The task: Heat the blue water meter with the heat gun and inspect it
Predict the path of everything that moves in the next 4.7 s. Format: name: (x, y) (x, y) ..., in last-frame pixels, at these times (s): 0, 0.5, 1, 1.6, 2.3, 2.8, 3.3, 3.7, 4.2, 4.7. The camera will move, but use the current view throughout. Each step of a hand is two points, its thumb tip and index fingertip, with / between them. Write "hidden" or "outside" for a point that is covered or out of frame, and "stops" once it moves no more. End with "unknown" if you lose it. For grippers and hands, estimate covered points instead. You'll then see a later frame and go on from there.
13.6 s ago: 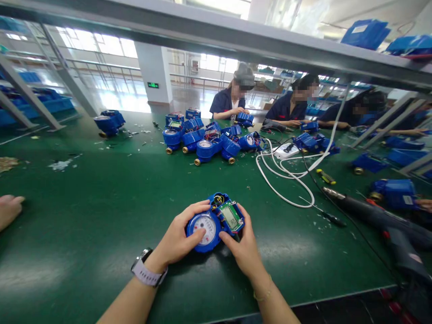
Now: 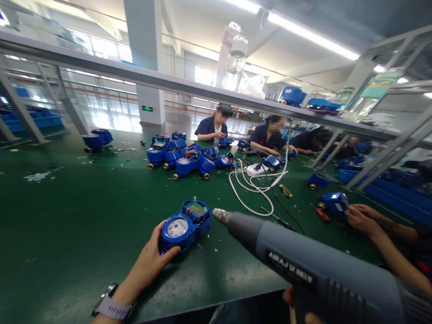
blue water meter: (185, 226) (186, 227) (191, 221) (192, 222) (192, 224) (193, 226) (193, 226) (194, 227) (190, 249) (188, 252)
gray heat gun: hidden (346, 250) (303, 219) (296, 219) stops
green LCD circuit board module: (196, 210) (198, 212) (204, 213) (207, 216) (206, 212) (212, 203) (209, 201) (209, 202) (201, 210) (201, 211)
left hand: (179, 242)/(167, 220) (179, 236)/(174, 216) (181, 231)/(183, 209) (182, 235)/(186, 210) (183, 238)/(188, 212) (184, 239)/(188, 213) (184, 238)/(187, 212) (185, 243)/(187, 216) (186, 224)/(192, 220) (195, 213)/(191, 219)

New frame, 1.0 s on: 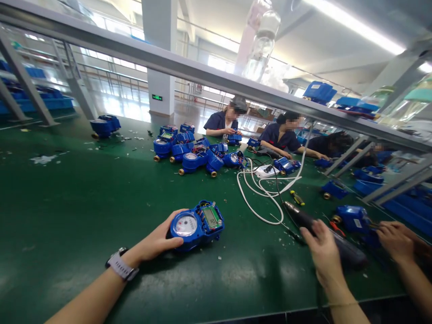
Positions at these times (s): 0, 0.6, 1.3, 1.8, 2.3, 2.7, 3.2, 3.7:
blue water meter: (196, 226) (197, 227) (197, 229) (198, 232) (197, 231) (199, 233) (193, 259) (192, 262)
gray heat gun: (327, 239) (318, 238) stops
green LCD circuit board module: (211, 218) (214, 222) (213, 218) (220, 208) (217, 204) (216, 205) (208, 214) (207, 216)
left hand: (185, 237)/(188, 210) (185, 242)/(190, 211) (186, 245)/(193, 214) (187, 246)/(193, 215) (187, 246)/(192, 214) (188, 252)/(191, 218) (191, 230)/(196, 223) (201, 218)/(196, 223)
right hand: (289, 228)/(302, 213) (213, 244)/(206, 202) (212, 240)/(208, 204) (214, 221)/(218, 189) (216, 213)/(220, 191) (222, 212)/(226, 203) (215, 240)/(213, 230) (216, 248)/(214, 234)

